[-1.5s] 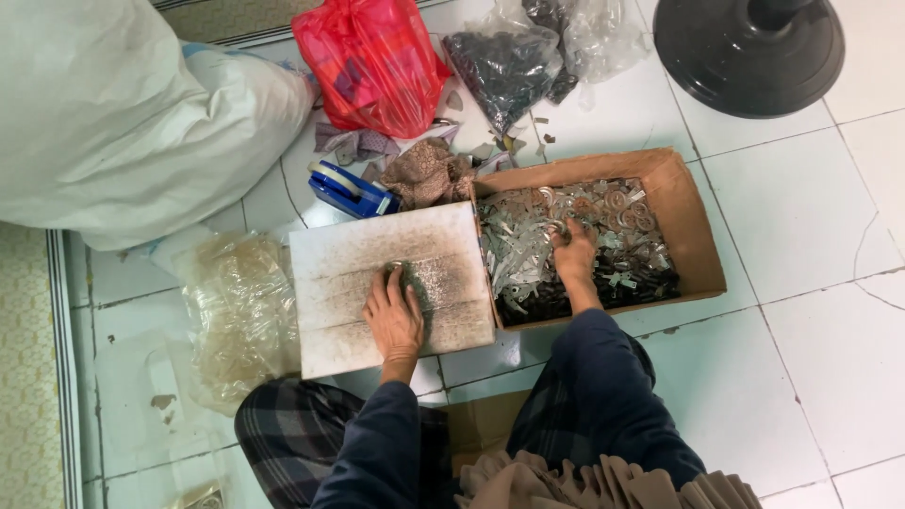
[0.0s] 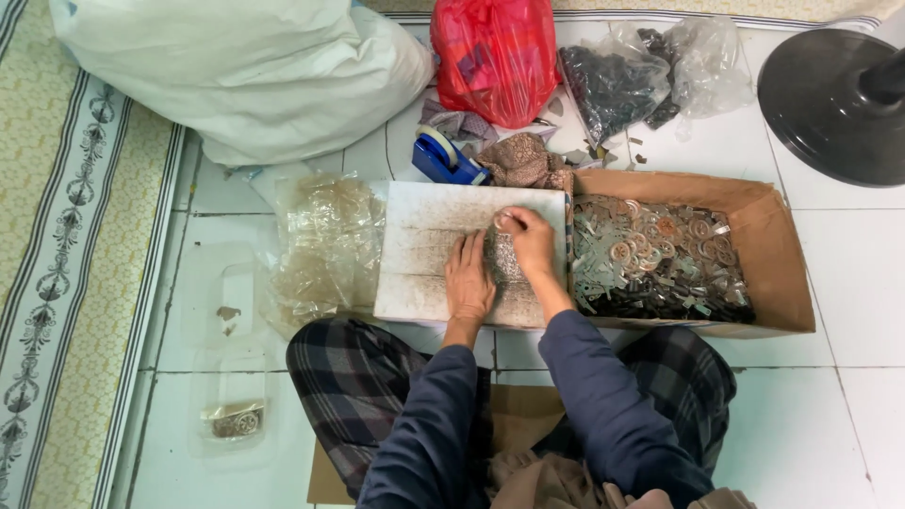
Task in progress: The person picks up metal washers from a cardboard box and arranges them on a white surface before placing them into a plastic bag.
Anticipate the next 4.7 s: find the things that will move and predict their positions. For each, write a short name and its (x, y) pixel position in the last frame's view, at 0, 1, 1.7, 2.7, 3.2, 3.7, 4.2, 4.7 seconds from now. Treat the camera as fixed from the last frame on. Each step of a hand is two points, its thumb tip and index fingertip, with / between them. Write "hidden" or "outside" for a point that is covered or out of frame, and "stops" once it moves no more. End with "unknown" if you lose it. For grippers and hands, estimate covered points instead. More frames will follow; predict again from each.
left hand: (485, 267)/(484, 229) (626, 263)/(638, 242) (621, 251)/(619, 241) (488, 286)/(488, 278) (579, 261)/(586, 251) (624, 255)/(632, 236) (628, 257)/(627, 236) (638, 249)/(643, 235)
right hand: (497, 218)/(500, 210) (626, 250)/(631, 239) (639, 242)/(640, 238) (496, 278)/(498, 270) (611, 245)/(613, 238) (640, 257)/(646, 247) (632, 256)/(638, 249) (644, 251)/(650, 240)

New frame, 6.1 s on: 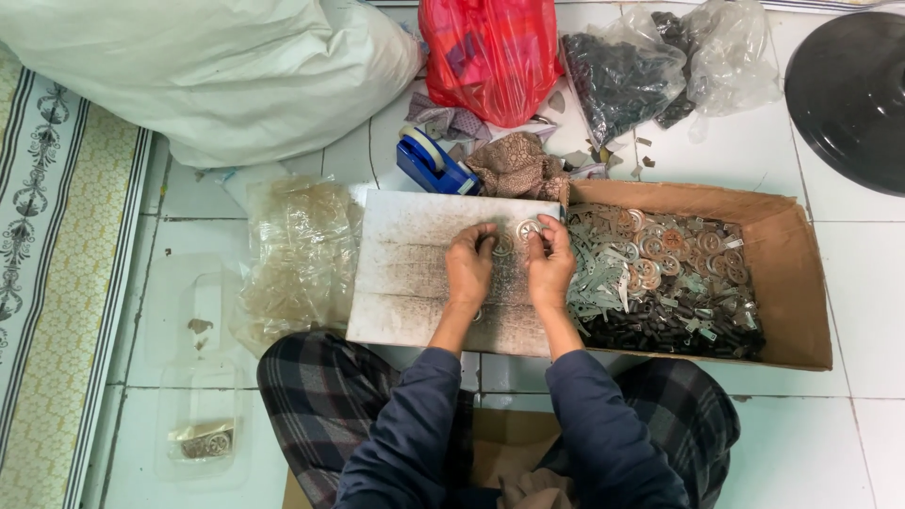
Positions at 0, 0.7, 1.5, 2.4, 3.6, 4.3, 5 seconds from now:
silver round metal washer: (488, 238) (475, 209) hidden (471, 216) stops
tarnished round metal washer: (527, 230) (503, 235) (511, 221) (502, 222) stops
left hand: (492, 240)/(494, 229) (484, 221)/(489, 216) (497, 242)/(509, 223) (622, 275)/(638, 261) (622, 287)/(622, 271) (490, 281)/(453, 247) (491, 276)/(459, 245)
right hand: (533, 235)/(539, 218) (510, 261)/(509, 245) (506, 271)/(508, 250) (649, 265)/(653, 255) (629, 272)/(632, 260) (508, 261)/(510, 244) (506, 253)/(512, 238)

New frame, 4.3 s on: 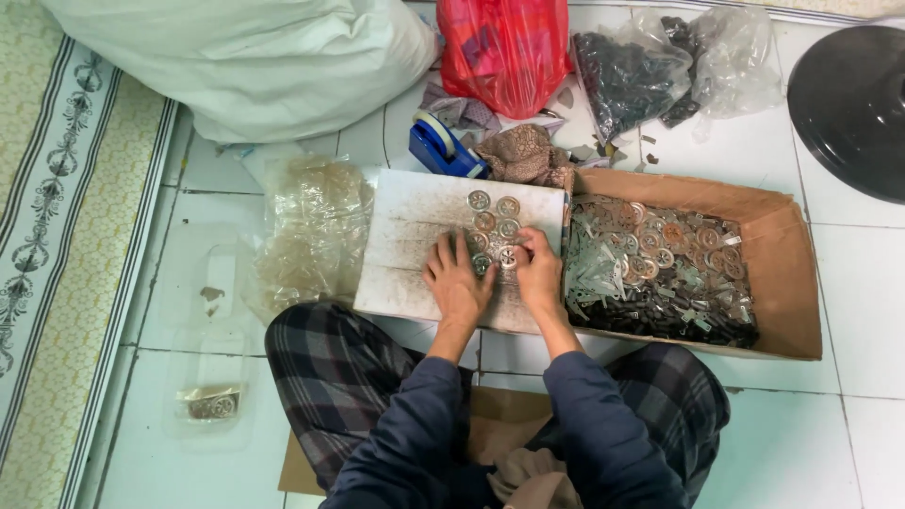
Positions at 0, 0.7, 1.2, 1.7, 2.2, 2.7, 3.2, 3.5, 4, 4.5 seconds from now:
silver round metal washer: hidden hidden hidden hidden (619, 269) (525, 278) (516, 281) stops
left hand: (497, 268)/(462, 233) (498, 262)/(469, 231) (628, 295)/(632, 261) (614, 283)/(614, 257) (617, 268)/(622, 257) (524, 282)/(519, 273) (529, 274)/(528, 264) (624, 279)/(634, 268) (608, 284)/(612, 270) (618, 271)/(620, 255)
right hand: (515, 249)/(518, 232) (513, 242)/(520, 227) (639, 267)/(653, 261) (621, 273)/(634, 273) (627, 265)/(629, 258) (530, 275)/(531, 265) (536, 264)/(538, 256) (642, 254)/(644, 246) (624, 270)/(630, 265) (626, 267)/(630, 255)

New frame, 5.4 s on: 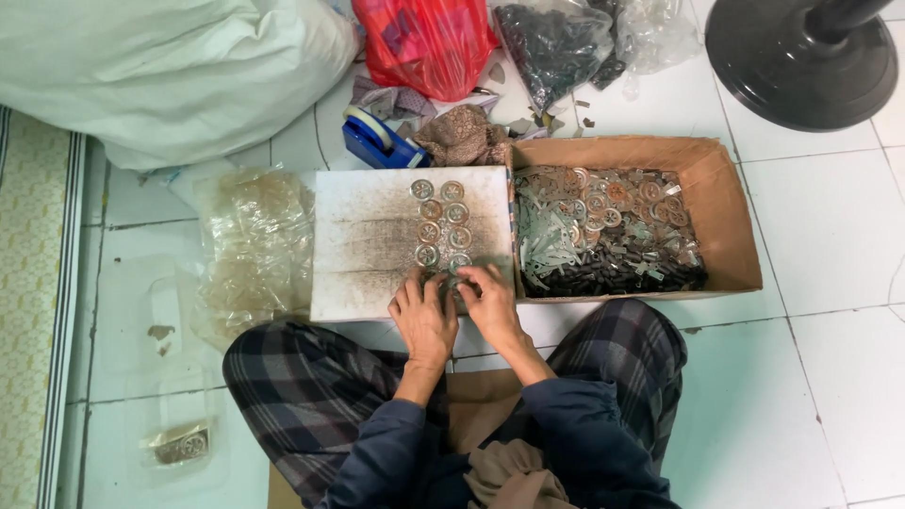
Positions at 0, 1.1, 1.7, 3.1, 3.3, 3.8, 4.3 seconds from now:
silver round metal washer: (452, 287) (476, 283) stops
left hand: (453, 293)/(446, 279) (595, 236)/(592, 194) (574, 210)/(569, 204) (583, 258)/(567, 243) (575, 276)/(568, 266) (567, 219)/(571, 215) (552, 232)/(556, 218)
right hand: (459, 287)/(458, 272) (618, 219)/(630, 205) (592, 216)/(599, 207) (582, 252)/(580, 244) (582, 269)/(576, 262) (610, 232)/(599, 225) (572, 212)/(571, 190)

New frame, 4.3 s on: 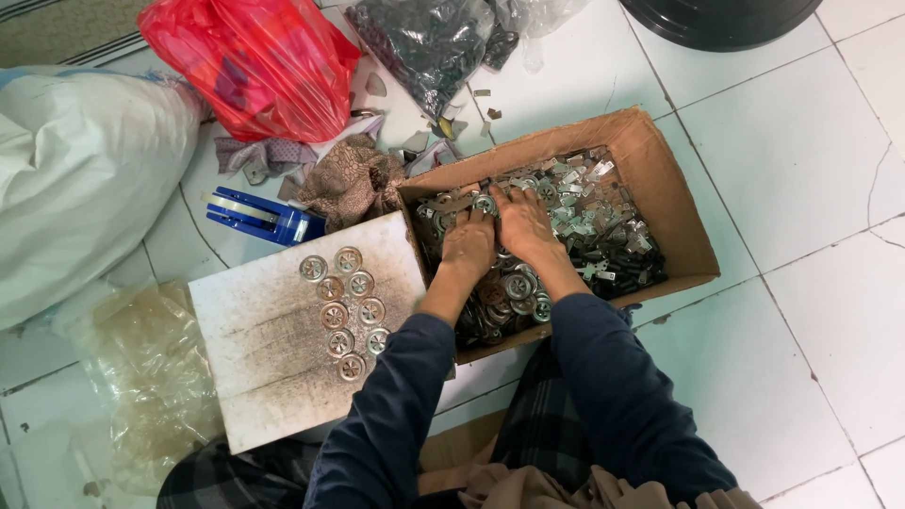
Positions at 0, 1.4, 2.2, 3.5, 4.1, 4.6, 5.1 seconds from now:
silver round metal washer: (380, 387) (380, 387) (380, 387) (380, 387) (377, 366) (256, 456) hidden
small clear plastic bag: hidden hidden (156, 413) (210, 456) (184, 442) (216, 433) outside
left hand: (485, 244)/(487, 223) (446, 371)/(458, 348) (156, 466)/(158, 443) (163, 467)/(155, 451) (204, 434)/(220, 395) (230, 434)/(248, 389) outside
right hand: (500, 219)/(494, 190) (509, 294)/(503, 278) (225, 410)/(216, 404) (228, 402)/(199, 399) (382, 367)/(398, 341) (287, 413)/(287, 395) (373, 323)/(395, 296)

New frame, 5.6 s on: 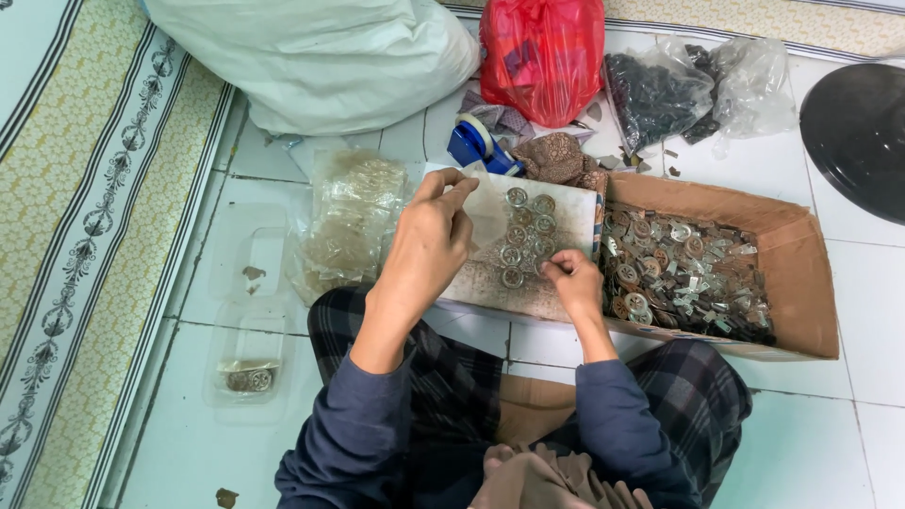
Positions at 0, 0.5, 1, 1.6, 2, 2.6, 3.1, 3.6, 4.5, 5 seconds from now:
silver round metal washer: (512, 279) (512, 279) (512, 279) (512, 279) (512, 279) (529, 254) (521, 194) hidden hidden hidden
silver round metal washer: (543, 246) (545, 247) (546, 248) (518, 200) hidden hidden hidden hidden hidden hidden
silver round metal washer: (546, 267) (522, 181) hidden hidden hidden hidden hidden hidden hidden hidden
small clear plastic bag: (477, 215) (494, 216) (478, 217) (487, 231) (482, 193) (493, 209) (502, 208) (483, 214) stops
left hand: (456, 217)/(478, 182) (474, 206)/(494, 185) (457, 197)/(473, 177) (480, 212)/(497, 192) (445, 188)/(472, 154) (471, 203)/(489, 176) (474, 200)/(492, 166) (460, 207)/(478, 179) (464, 203)/(485, 164) (461, 207)/(476, 172)
right hand: (544, 268)/(552, 264) (526, 185)/(528, 176) (539, 251)/(553, 242) (522, 203)/(524, 184) (519, 238)/(530, 237) (537, 251)/(540, 247) (545, 187)/(549, 176) (507, 258)/(525, 252) (539, 197)/(542, 194) (524, 237)/(532, 234)

